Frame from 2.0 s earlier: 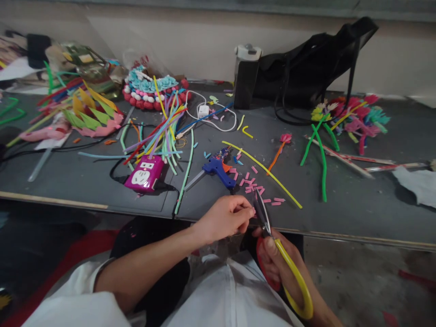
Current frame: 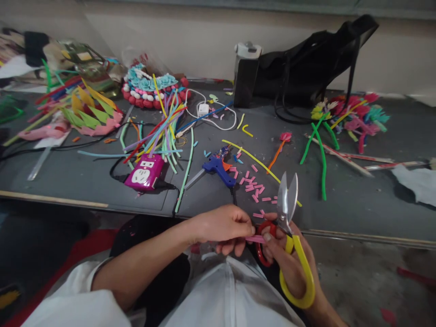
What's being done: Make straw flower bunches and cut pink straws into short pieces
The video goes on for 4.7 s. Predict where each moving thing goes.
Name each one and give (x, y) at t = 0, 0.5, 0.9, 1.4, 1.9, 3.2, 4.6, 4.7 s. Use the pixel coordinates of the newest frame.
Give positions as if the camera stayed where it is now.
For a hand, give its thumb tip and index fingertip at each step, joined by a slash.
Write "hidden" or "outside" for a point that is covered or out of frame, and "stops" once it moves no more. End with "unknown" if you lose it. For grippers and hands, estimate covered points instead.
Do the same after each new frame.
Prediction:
scissors with yellow and red handles: (287, 233) (288, 233) (288, 233) (277, 237) (274, 240) (267, 241) (284, 232) (283, 232)
bunch of pink straws: (255, 239) (260, 240) (262, 240) (259, 215) (258, 205) (257, 211) (261, 233) (261, 234)
left hand: (259, 234)/(249, 245) (254, 242)/(248, 249) (259, 243)/(248, 250) (255, 216)/(247, 227) (252, 208)/(247, 218) (253, 213)/(248, 224) (268, 232)/(253, 242) (269, 236)/(254, 246)
right hand: (265, 231)/(267, 218) (266, 231)/(269, 218) (266, 230)/(269, 216) (272, 240)/(261, 240) (268, 243)/(256, 230) (258, 247)/(249, 233) (267, 233)/(265, 219) (264, 232)/(264, 217)

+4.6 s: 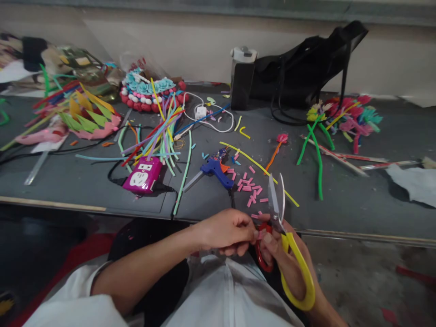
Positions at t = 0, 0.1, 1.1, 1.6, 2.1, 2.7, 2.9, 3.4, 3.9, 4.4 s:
scissors with yellow and red handles: (281, 233) (280, 233) (283, 238) (279, 235) (270, 246) (263, 249) (262, 249) stops
bunch of pink straws: (259, 234) (258, 235) (258, 239) (258, 233) (255, 216) (252, 217) (252, 217) (249, 217) stops
left hand: (265, 233)/(251, 243) (266, 237)/(252, 247) (254, 241)/(251, 247) (251, 235)/(251, 239) (251, 218)/(248, 225) (251, 220)/(249, 227) (250, 220)/(249, 227) (247, 221)/(249, 227) (248, 214)/(247, 222) (247, 215)/(244, 227)
right hand: (264, 234)/(262, 220) (262, 233)/(261, 218) (261, 234)/(263, 218) (263, 236)/(260, 224) (262, 252)/(252, 234) (250, 254)/(246, 237) (248, 253)/(247, 238) (248, 249)/(244, 238) (249, 249)/(246, 237) (248, 248)/(243, 234)

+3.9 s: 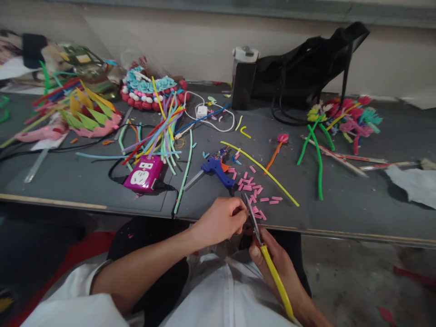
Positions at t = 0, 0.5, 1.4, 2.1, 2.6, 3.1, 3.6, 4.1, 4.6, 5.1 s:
scissors with yellow and red handles: (261, 245) (260, 245) (269, 243) (272, 250) (275, 252) (288, 248) (321, 232) (286, 149) (281, 146) (286, 145)
blue glue gun: (215, 168) (215, 168) (215, 168) (215, 168) (215, 168) (215, 168) (215, 168) (212, 164) (207, 158) (206, 157)
left hand: (249, 213)/(247, 222) (248, 214)/(244, 226) (253, 216)/(250, 222) (241, 215)/(233, 222) unknown
right hand: (249, 248)/(246, 236) (249, 247)/(244, 233) (262, 244)/(253, 238) (261, 255)/(255, 239) (267, 255)/(257, 238) (281, 250)/(270, 236) (302, 234)/(296, 217) (281, 156)/(285, 146) (276, 152)/(281, 142) (279, 150)/(285, 141)

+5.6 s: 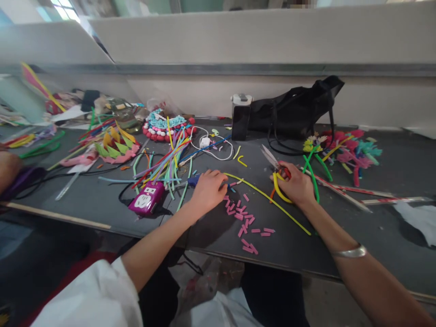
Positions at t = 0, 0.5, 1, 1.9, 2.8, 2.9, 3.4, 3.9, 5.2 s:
scissors with yellow and red handles: (279, 173) (273, 174) (266, 183) (267, 179) stops
long dark blue straw: (212, 147) (212, 147) (212, 147) (212, 147) (213, 173) stops
left hand: (225, 185)/(227, 183) (240, 179)/(238, 181) (241, 160)/(239, 162) (210, 139)/(207, 134) (201, 149)/(204, 146) (205, 152)/(207, 149) (201, 147)/(203, 145) unknown
right hand: (274, 175)/(279, 165) (269, 177)/(272, 165) (262, 185)/(263, 172) stops

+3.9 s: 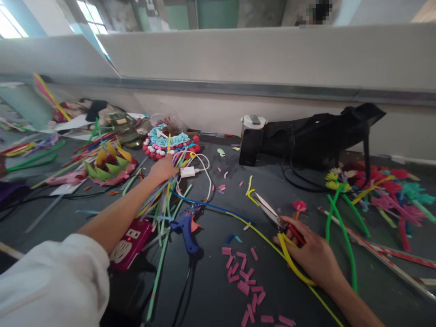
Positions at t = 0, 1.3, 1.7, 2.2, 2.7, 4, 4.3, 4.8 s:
short pink straw piece: (225, 174) (225, 174) (225, 174) (225, 174) (225, 174) (228, 174) (226, 185) (219, 225)

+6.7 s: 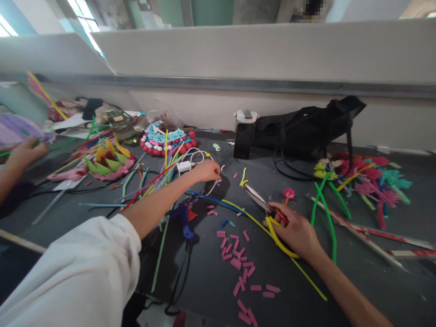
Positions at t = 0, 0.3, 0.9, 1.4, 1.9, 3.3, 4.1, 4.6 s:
short pink straw piece: (219, 182) (219, 182) (215, 196) (215, 219) (215, 219) hidden hidden hidden
left hand: (218, 177)/(219, 178) (218, 181)/(217, 180) (213, 197)/(212, 197) (234, 175)/(232, 177) (226, 176)/(225, 178) (209, 221)/(212, 221) (205, 227)/(208, 225) (208, 211)/(212, 202)

